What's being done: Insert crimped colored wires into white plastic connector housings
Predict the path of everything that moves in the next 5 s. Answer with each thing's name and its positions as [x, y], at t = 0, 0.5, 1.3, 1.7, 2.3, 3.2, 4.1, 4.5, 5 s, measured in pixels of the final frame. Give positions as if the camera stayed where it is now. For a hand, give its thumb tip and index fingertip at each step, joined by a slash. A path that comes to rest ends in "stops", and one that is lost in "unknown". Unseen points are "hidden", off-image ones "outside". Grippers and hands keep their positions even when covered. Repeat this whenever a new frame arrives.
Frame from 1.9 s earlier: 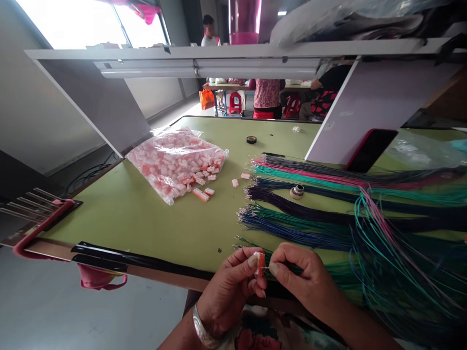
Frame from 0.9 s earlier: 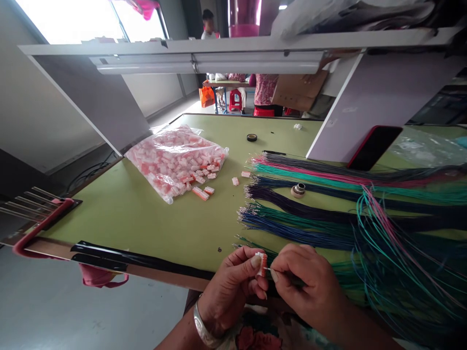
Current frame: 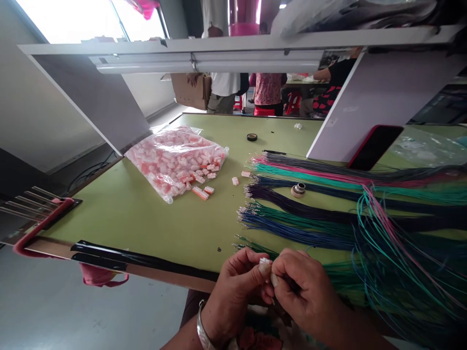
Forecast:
white and orange connector housing: [266, 268] [254, 241] [256, 238] [262, 241] [273, 248] [279, 254] [263, 234] stops
blue crimped wire: hidden hidden [288, 211] [281, 240] [286, 253] [287, 260] hidden hidden hidden
left hand: [269, 265]/[264, 266] [256, 237]/[257, 236] [258, 232]/[260, 231] [263, 237]/[265, 234] [275, 244]/[274, 241] [284, 250]/[279, 248] [266, 228]/[266, 228] stops
right hand: [277, 270]/[283, 290] [287, 215]/[285, 218] [290, 213]/[287, 215] [284, 240]/[284, 248] [291, 255]/[296, 266] [291, 258]/[298, 273] [291, 208]/[291, 211] [285, 201]/[287, 204] [285, 208]/[281, 211]

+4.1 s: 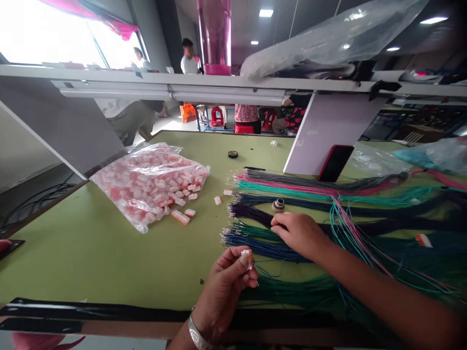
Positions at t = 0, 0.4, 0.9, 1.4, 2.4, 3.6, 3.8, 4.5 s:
white and orange connector housing: [247, 261] [247, 260] [249, 261] [256, 266] [261, 271] [251, 226] stops
dark purple crimped wire: hidden [268, 221] [261, 231] [270, 262] [270, 270] hidden hidden hidden
left hand: [249, 254]/[250, 253] [249, 254]/[249, 254] [250, 256]/[252, 254] [256, 261]/[258, 258] [264, 267]/[261, 267] [253, 221]/[254, 221] stops
right hand: [273, 228]/[274, 230] [268, 220]/[270, 223] [266, 231]/[263, 234] [273, 263]/[274, 274] [274, 273]/[278, 287] [287, 193]/[285, 196] [271, 191]/[273, 192] [270, 183]/[270, 183]

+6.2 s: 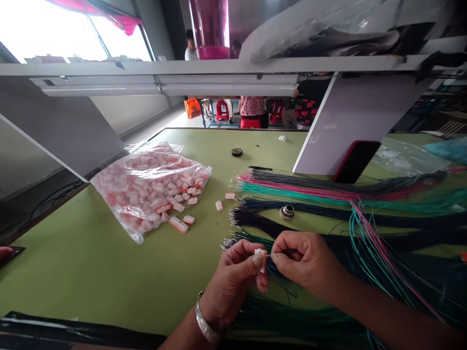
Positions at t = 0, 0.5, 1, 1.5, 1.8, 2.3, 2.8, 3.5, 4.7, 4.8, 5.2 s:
white and orange connector housing: [261, 260] [263, 262] [260, 260] [254, 247] [254, 248] [256, 251] [260, 255] [262, 258] [265, 263] [266, 263] [263, 226]
teal crimped wire: hidden hidden hidden [276, 192] [275, 192] [272, 220] [277, 247] [276, 253] [318, 235] [323, 234] [299, 232]
left hand: [264, 255]/[263, 253] [266, 257]/[264, 257] [261, 252]/[263, 252] [256, 243]/[258, 240] [255, 242]/[257, 241] [257, 245]/[259, 243] [261, 248]/[264, 246] [265, 253]/[265, 251] [270, 257]/[268, 260] [270, 255]/[270, 258] [264, 221]/[266, 220]
right hand: [274, 258]/[278, 266] [273, 259]/[280, 269] [270, 256]/[277, 264] [274, 193]/[275, 191] [272, 193]/[274, 192] [276, 218]/[272, 222] [280, 248]/[286, 257] [279, 255]/[284, 263] [274, 256]/[282, 267] [275, 255]/[284, 265] [289, 190]/[288, 193]

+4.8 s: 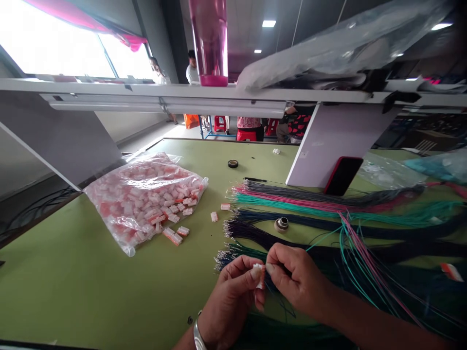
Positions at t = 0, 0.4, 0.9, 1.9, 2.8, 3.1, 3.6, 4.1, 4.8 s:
white and orange connector housing: [260, 275] [257, 237] [248, 238] [254, 244] [259, 249] [262, 252] [263, 255] [260, 250] [254, 245]
teal crimped wire: [312, 246] [290, 244] [282, 235] [269, 241] [267, 246] [268, 249] [269, 254] [270, 259] [287, 247]
pink crimped wire: hidden hidden [278, 195] [271, 232] [310, 227] [312, 228] [312, 227] [316, 226] [294, 235]
left hand: [264, 267]/[263, 270] [258, 233]/[260, 231] [249, 232]/[252, 231] [255, 237]/[257, 237] [263, 245]/[261, 245] [266, 248]/[263, 249] [267, 250]/[264, 253] [262, 245]/[261, 246] [257, 239]/[257, 240]
right hand: [268, 267]/[277, 278] [282, 203]/[282, 205] [276, 197]/[276, 192] [272, 233]/[273, 239] [271, 245]/[277, 251] [268, 245]/[274, 254] [269, 249]/[275, 258] [269, 240]/[273, 247] unknown

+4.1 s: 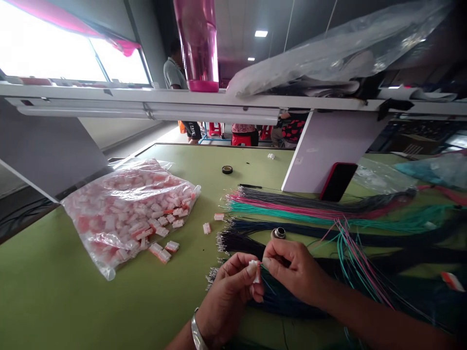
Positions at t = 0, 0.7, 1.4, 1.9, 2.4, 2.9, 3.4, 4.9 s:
white and orange connector housing: [255, 271] [250, 263] [253, 268] [258, 274] [257, 274] [261, 279] [261, 278] hidden
teal crimped wire: [267, 282] [286, 266] [283, 271] [268, 275] [266, 272] hidden hidden hidden
pink crimped wire: [315, 242] [293, 252] [278, 254] [315, 245] [316, 244] [314, 243] [314, 243] hidden
gray crimped wire: hidden hidden [275, 238] [274, 274] [270, 273] [269, 279] [270, 277] hidden
left hand: [258, 265]/[257, 266] [252, 258]/[253, 258] [255, 261]/[255, 260] [260, 268]/[260, 265] [260, 268]/[261, 266] [265, 273]/[262, 273] [265, 273]/[262, 274] [240, 315]/[237, 288]

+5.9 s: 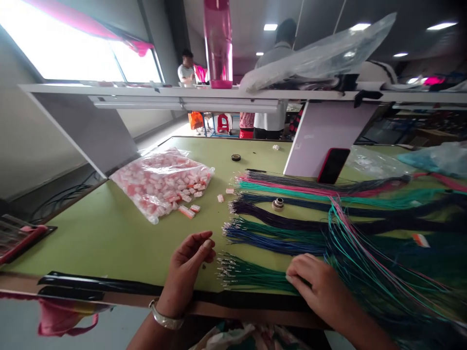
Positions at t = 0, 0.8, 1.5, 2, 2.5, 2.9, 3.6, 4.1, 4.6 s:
white and orange connector housing: [184, 210] [193, 211] [247, 261] [251, 268] [251, 270] [254, 274] [252, 276] [251, 278] [243, 268]
dark green crimped wire: [288, 276] [253, 277] [260, 272] [261, 277] [260, 279] [259, 284] [259, 284] [258, 284] hidden
left hand: [210, 242]/[211, 234] [198, 221]/[200, 218] [245, 259]/[247, 250] [247, 264]/[252, 256] [249, 266]/[252, 258] [255, 269]/[253, 269] [253, 269]/[251, 270] [248, 269]/[248, 269] [242, 263]/[242, 262]
right hand: [291, 273]/[293, 283] [259, 281]/[255, 288] [264, 273]/[264, 285] [268, 277]/[268, 288] [266, 278]/[267, 292] [265, 280]/[268, 299] [265, 282]/[267, 297] [261, 284]/[265, 300] [270, 240]/[269, 244]

